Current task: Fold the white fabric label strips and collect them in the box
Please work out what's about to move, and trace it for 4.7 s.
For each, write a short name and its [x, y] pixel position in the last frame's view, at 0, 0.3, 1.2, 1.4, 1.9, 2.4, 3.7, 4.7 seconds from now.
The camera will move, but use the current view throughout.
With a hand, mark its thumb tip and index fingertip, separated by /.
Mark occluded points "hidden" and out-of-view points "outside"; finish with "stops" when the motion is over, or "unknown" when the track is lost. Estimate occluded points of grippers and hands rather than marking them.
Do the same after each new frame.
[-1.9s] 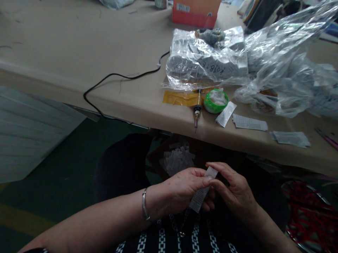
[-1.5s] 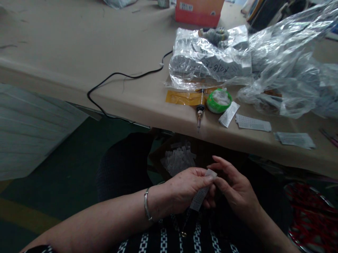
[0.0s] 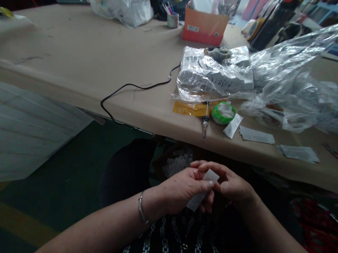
white fabric label strips: [204, 189] [204, 192] [201, 162] [202, 154] [202, 149] [202, 147] hidden hidden
white fabric label strips: hidden hidden hidden hidden hidden hidden [221, 155] [220, 167]
left hand: [219, 184]/[215, 195] [220, 187]/[213, 199] [208, 161]/[205, 177] [206, 157]/[208, 164] [201, 147]/[204, 151] [201, 144]/[204, 147] [227, 153]/[229, 158] [228, 159]/[230, 163]
right hand: [216, 189]/[201, 172] [214, 190]/[203, 179] [205, 160]/[206, 163] [206, 153]/[206, 157] [205, 147]/[206, 150] [207, 144]/[206, 147] [231, 169]/[226, 163] [227, 181]/[219, 183]

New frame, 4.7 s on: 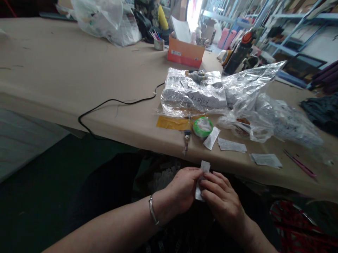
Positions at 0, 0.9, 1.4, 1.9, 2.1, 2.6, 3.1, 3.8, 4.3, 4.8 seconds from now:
white fabric label strips: [202, 180] [191, 185] [194, 190] [195, 190] [194, 188] [194, 189] [193, 190] [194, 215] [194, 227] [191, 235]
white fabric label strip: hidden [272, 158] [265, 162] [204, 179] hidden hidden hidden hidden hidden hidden
left hand: [208, 171]/[210, 175] [198, 173]/[200, 180] [201, 178]/[203, 185] [203, 180]/[205, 183] [199, 180]/[201, 182] [198, 181]/[198, 185] [198, 181]/[199, 185] [207, 201]/[209, 219] [208, 216]/[205, 233] [205, 223]/[205, 237]
right hand: [209, 194]/[202, 196] [229, 147]/[231, 146] [263, 175]/[261, 167] [202, 199]/[195, 197] [198, 201]/[191, 201] [199, 206]/[192, 206] [198, 207]/[189, 206] [212, 219]/[193, 192] [206, 221]/[193, 199] [202, 224]/[197, 205]

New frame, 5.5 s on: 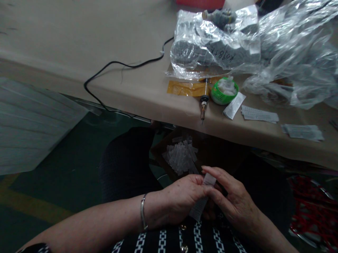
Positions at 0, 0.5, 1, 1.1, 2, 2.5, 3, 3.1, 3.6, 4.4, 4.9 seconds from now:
white fabric label strips: [203, 196] [204, 195] [201, 191] [200, 187] [199, 173] [198, 152] [199, 133] [199, 132] [199, 130] [196, 140] hidden
white fabric label strips: hidden hidden hidden hidden hidden hidden hidden hidden hidden [233, 102] [233, 109]
left hand: [224, 197]/[221, 199] [224, 188]/[215, 201] [221, 182]/[212, 195] [220, 179]/[211, 193] [211, 169]/[209, 180] [203, 156]/[206, 161] [198, 131]/[200, 136] [198, 130]/[200, 135] [197, 127]/[200, 131] [196, 135]/[199, 140] [197, 143]/[196, 150]
right hand: [209, 189]/[203, 170] [218, 191]/[202, 177] [212, 184]/[204, 179] [206, 181]/[195, 170] [207, 168]/[204, 155] [201, 151]/[203, 156] [203, 131]/[204, 135] [204, 130]/[205, 133] [204, 127]/[204, 130] [217, 133]/[215, 125] [235, 130]/[230, 124]

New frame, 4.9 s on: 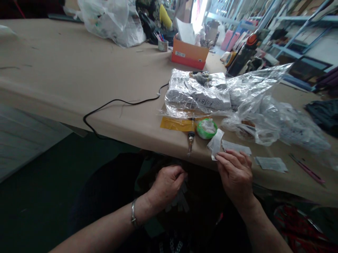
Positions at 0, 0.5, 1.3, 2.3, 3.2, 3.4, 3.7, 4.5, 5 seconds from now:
white fabric label strips: [215, 145] [202, 182] [205, 186] [204, 191] [200, 189] [199, 190] [199, 197] [201, 211] [197, 209]
left hand: [187, 175]/[186, 183] [210, 170]/[211, 173] [213, 176]/[214, 179] [208, 177]/[211, 182] [206, 178]/[203, 183] [208, 179]/[206, 184] [206, 182]/[210, 187] [214, 197]/[216, 205] [213, 201]/[214, 207]
right hand: [219, 163]/[214, 158] [221, 177]/[222, 162] [210, 197]/[205, 198] [271, 178]/[268, 171] [203, 206]/[195, 204] [202, 207]/[194, 204] [216, 196]/[214, 180] [211, 202]/[203, 190] [204, 189]/[207, 194]

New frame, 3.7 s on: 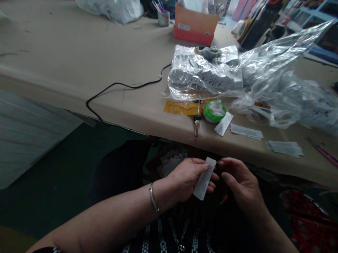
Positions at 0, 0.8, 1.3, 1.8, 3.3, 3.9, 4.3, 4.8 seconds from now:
white fabric label strips: [204, 179] [206, 191] [203, 189] [199, 185] [191, 164] [194, 150] [194, 148] [194, 145]
left hand: [211, 165]/[216, 170] [219, 179]/[221, 186] [218, 182]/[219, 188] [215, 180]/[213, 184] [201, 167]/[202, 165] [192, 148]/[196, 153] [192, 145]/[196, 150] [191, 142]/[195, 147]
right hand: [221, 178]/[219, 164] [216, 183]/[209, 172] [209, 172]/[212, 176] [208, 178]/[205, 164] [193, 160]/[197, 166] [196, 150]/[196, 153] [197, 147]/[197, 149] [198, 143]/[197, 146]

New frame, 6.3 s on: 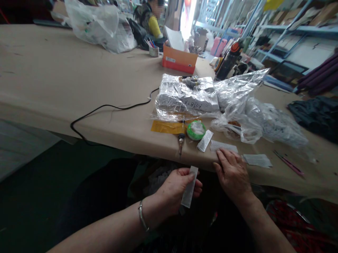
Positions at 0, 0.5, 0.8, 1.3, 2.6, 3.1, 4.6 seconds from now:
white fabric label strips: [190, 187] [194, 188] [194, 189] [192, 189] [188, 188] [188, 195] [180, 203]
white fabric label strip: [224, 148] [205, 177] [195, 187] hidden hidden hidden hidden
left hand: [198, 174]/[199, 176] [204, 175]/[206, 177] [203, 176]/[203, 180] [200, 176]/[201, 179] [195, 180]/[193, 181] [196, 180]/[199, 186] [195, 191]/[194, 197]
right hand: [216, 162]/[218, 150] [212, 185]/[207, 185] [202, 197]/[195, 198] [217, 189]/[215, 176] [192, 205]/[184, 203] [200, 200]/[199, 186] [192, 190]/[190, 174]

